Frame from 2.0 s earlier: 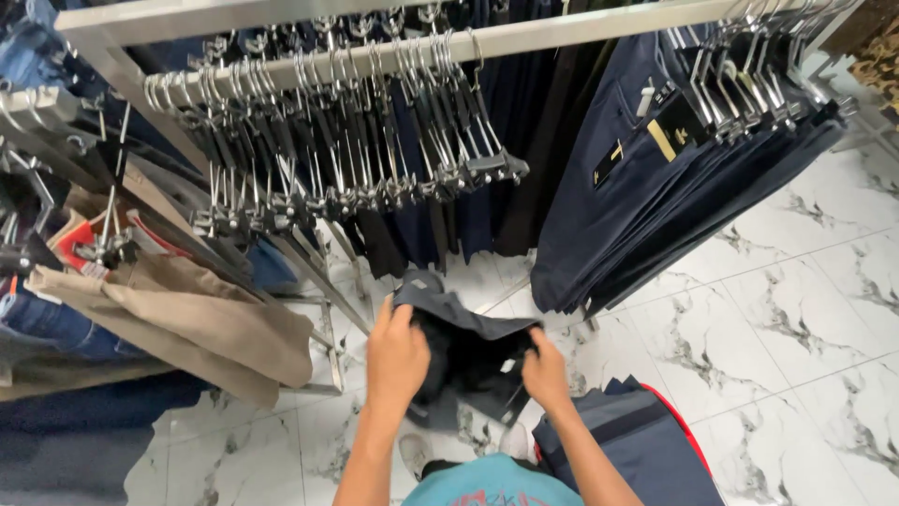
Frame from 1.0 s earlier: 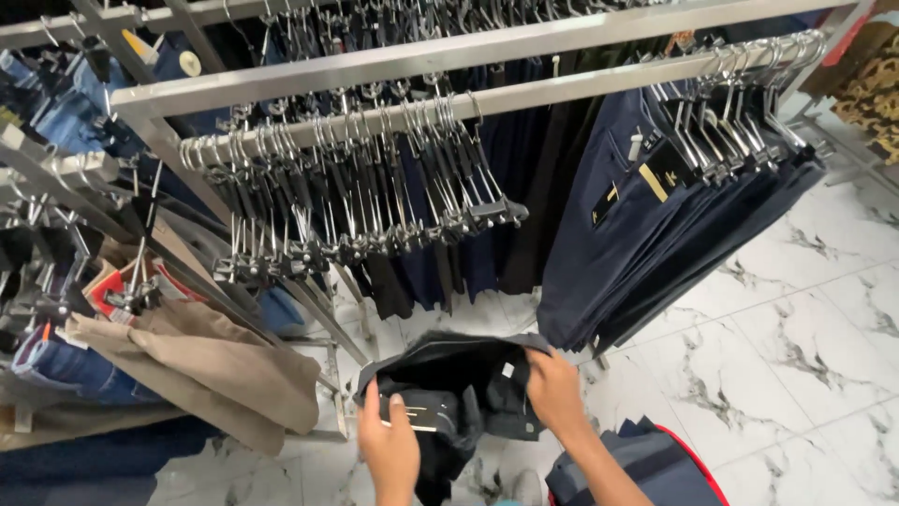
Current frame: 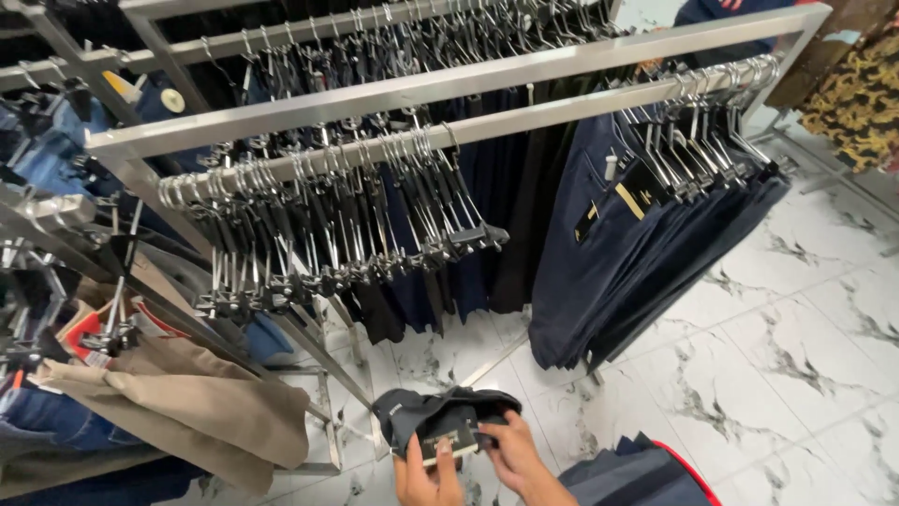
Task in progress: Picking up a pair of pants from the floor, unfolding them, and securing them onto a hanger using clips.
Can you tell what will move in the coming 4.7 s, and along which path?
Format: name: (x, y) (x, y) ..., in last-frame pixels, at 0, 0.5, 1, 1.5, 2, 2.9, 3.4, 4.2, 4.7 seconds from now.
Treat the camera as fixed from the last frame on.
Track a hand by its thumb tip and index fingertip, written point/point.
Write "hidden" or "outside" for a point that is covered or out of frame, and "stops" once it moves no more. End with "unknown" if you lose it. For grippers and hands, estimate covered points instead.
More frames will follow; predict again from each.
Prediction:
dark grey pants with tags: (442, 419) (448, 424) (470, 412) (446, 418) (419, 432) (413, 369) (459, 403) (463, 416) (459, 419)
left hand: (439, 441)/(419, 433) (412, 457)/(414, 430) (422, 411)/(430, 400) (395, 422)/(397, 414) (347, 459)/(334, 414) (476, 436)/(445, 384) (459, 412)/(438, 424) (489, 443)/(466, 436) (472, 442)/(471, 431)
right hand: (477, 427)/(487, 409) (482, 419)/(454, 404) (524, 410)/(521, 405) (514, 381)/(510, 393) (480, 385)/(491, 405) (478, 356)/(520, 374) (523, 371)/(492, 362) (497, 398)/(487, 390) (483, 401)/(480, 390)

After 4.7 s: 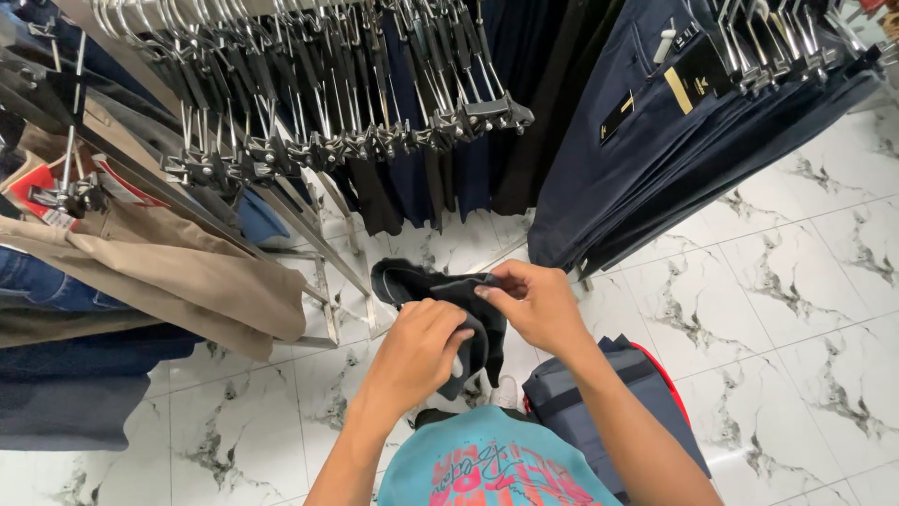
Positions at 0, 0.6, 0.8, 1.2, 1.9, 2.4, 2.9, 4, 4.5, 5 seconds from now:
dark grey pants with tags: (457, 309) (456, 310) (457, 310) (452, 315) (453, 328) (467, 323) (444, 319) (419, 309) (411, 307) (404, 307)
left hand: (468, 332)/(467, 322) (473, 318)/(473, 308) (476, 316)/(478, 306) (472, 319)/(473, 314) (482, 315)/(452, 307) (380, 337)/(376, 329) (359, 324)/(344, 334) (346, 310)/(328, 307) (321, 260)/(314, 281) (300, 285)/(320, 314)
right hand: (483, 294)/(481, 283) (483, 294)/(488, 287) (477, 300)/(479, 289) (473, 304)/(475, 293) (477, 319)/(471, 299) (547, 281)/(534, 268) (565, 240)/(550, 249) (526, 205)/(541, 241) (506, 223)/(522, 259) (463, 256)/(483, 285)

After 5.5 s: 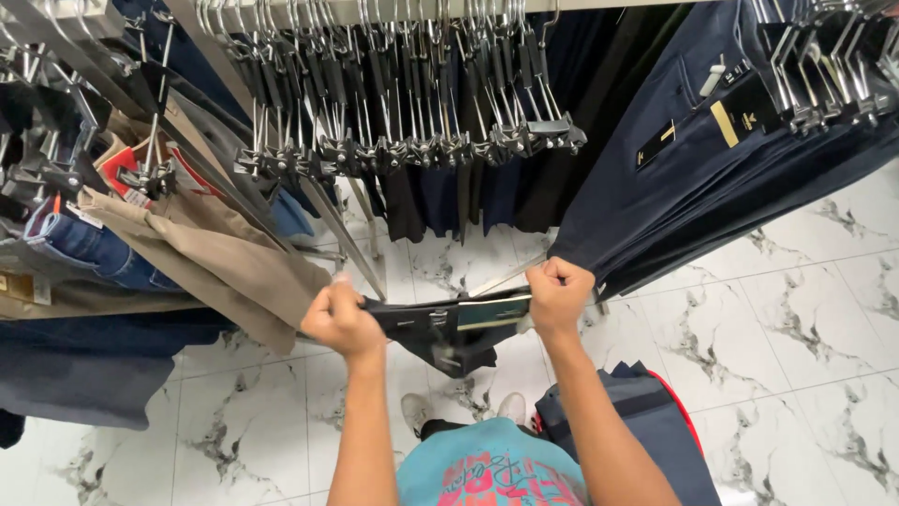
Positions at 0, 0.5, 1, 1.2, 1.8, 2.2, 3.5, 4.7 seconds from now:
dark grey pants with tags: (447, 330) (451, 325) (464, 317) (470, 319) (467, 327) (464, 331) (453, 309) (471, 310)
left hand: (354, 283)/(367, 316) (368, 276)/(369, 316) (415, 300)/(371, 298) (417, 311)/(383, 289) (351, 308)/(366, 311) (356, 310)/(371, 300) (332, 305)/(342, 292) (492, 279)/(501, 261)
right hand: (526, 276)/(545, 301) (526, 276)/(549, 304) (555, 266)/(579, 294) (561, 268)/(586, 294) (538, 286)/(563, 308) (550, 278)/(573, 299) (551, 252)/(557, 290) (517, 280)/(516, 265)

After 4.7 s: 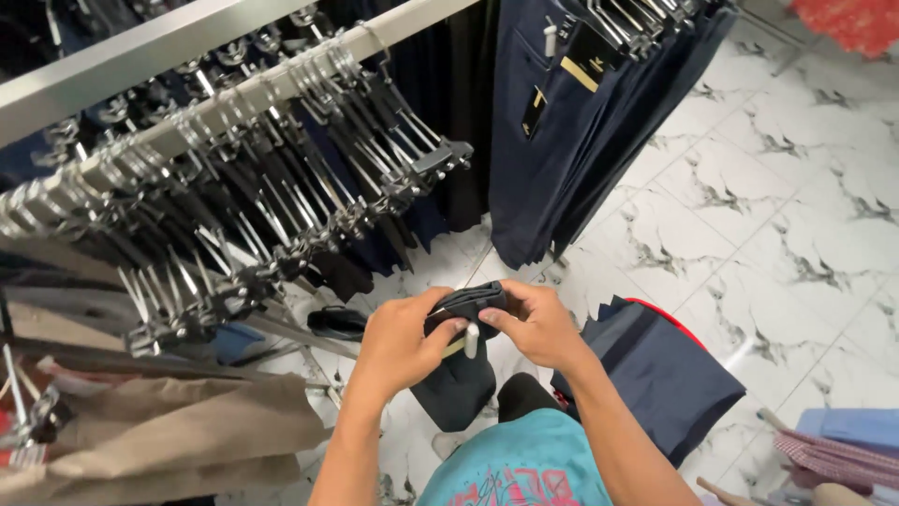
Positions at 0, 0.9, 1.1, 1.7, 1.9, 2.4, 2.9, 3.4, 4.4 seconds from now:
dark grey pants with tags: (457, 363) (518, 231) (531, 208) (549, 181) (550, 188) (555, 258) (529, 417) (532, 475) (610, 457)
metal hanger with black clips: (414, 119) (414, 119) (425, 114) (489, 74) (496, 94) (526, 171) (488, 361) (483, 416) (534, 418)
left hand: (461, 325)/(460, 302) (505, 160)/(435, 140) (487, 142)/(453, 131) (533, 114)/(534, 96) (540, 136)/(539, 117) (551, 203)/(544, 184) (517, 359)/(519, 328) (495, 419)/(485, 390) (553, 408)/(557, 392)
right hand: (483, 310)/(475, 296) (518, 200)/(513, 198) (523, 187)/(520, 189) (536, 168)/(527, 164) (541, 168)/(535, 169) (576, 236)/(559, 231) (557, 366)/(547, 360) (544, 406)/(537, 402) (585, 384)/(576, 384)

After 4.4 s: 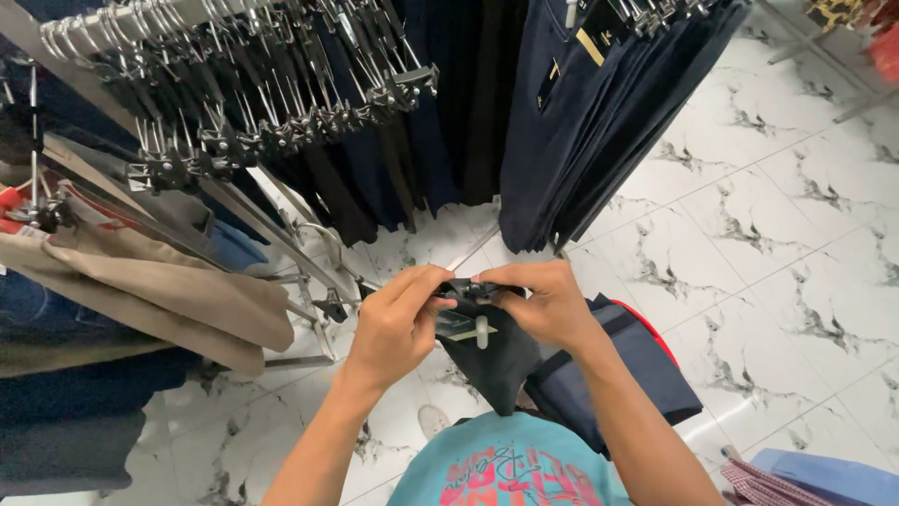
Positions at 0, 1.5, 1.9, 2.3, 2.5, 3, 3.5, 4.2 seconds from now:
dark grey pants with tags: (485, 344) (499, 306) (478, 301) (473, 307) (474, 307) (488, 309) (480, 334) (466, 311)
metal hanger with black clips: (428, 298) (458, 274) (501, 231) (500, 243) (502, 244) (543, 262) (535, 270) (527, 259)
left hand: (446, 293)/(453, 279) (410, 261)/(411, 240) (395, 275)/(379, 252) (383, 255)/(387, 245) (392, 254)/(409, 257) (463, 278)/(467, 292) (426, 280)/(441, 263) (423, 268)/(429, 267)
right hand: (485, 286)/(472, 278) (571, 254)/(571, 228) (609, 244)/(600, 230) (601, 260)/(593, 248) (607, 256)/(592, 249) (475, 280)/(474, 239) (454, 276)/(461, 245) (453, 271)/(455, 226)

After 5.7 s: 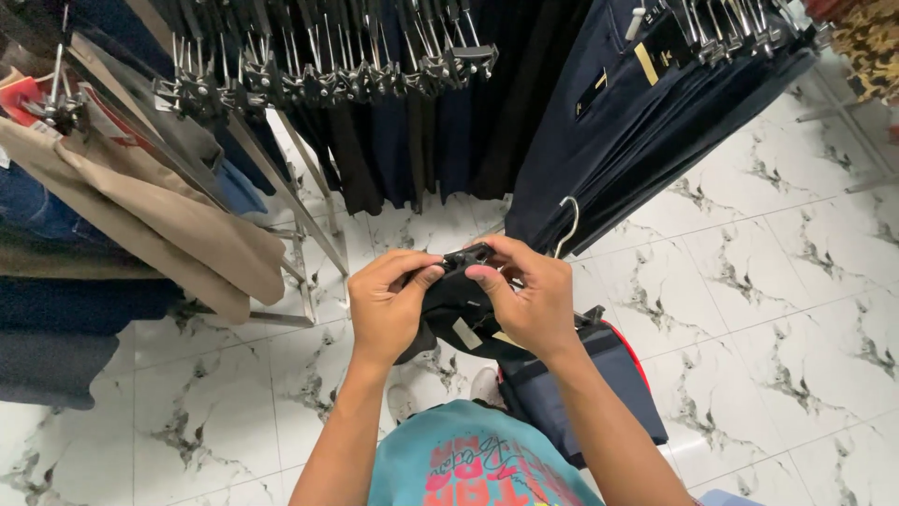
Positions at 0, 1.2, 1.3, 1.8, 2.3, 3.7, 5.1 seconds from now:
dark grey pants with tags: (461, 316) (451, 318) (464, 310) (450, 302) (462, 300) (452, 308) (426, 310)
metal hanger with black clips: (537, 278) (527, 281) (521, 272) (492, 264) (461, 272) (407, 273) (378, 269)
left hand: (440, 262)/(439, 261) (442, 275)/(444, 254) (433, 277)/(435, 259) (390, 260)/(384, 236) (465, 255)/(471, 217) (346, 209)/(359, 221) (265, 241)/(299, 247)
right hand: (466, 267)/(475, 243) (482, 275)/(507, 234) (524, 264)/(548, 229) (501, 269)/(503, 258) (466, 287)/(455, 270) (467, 335)/(477, 306) (466, 341)/(461, 335)

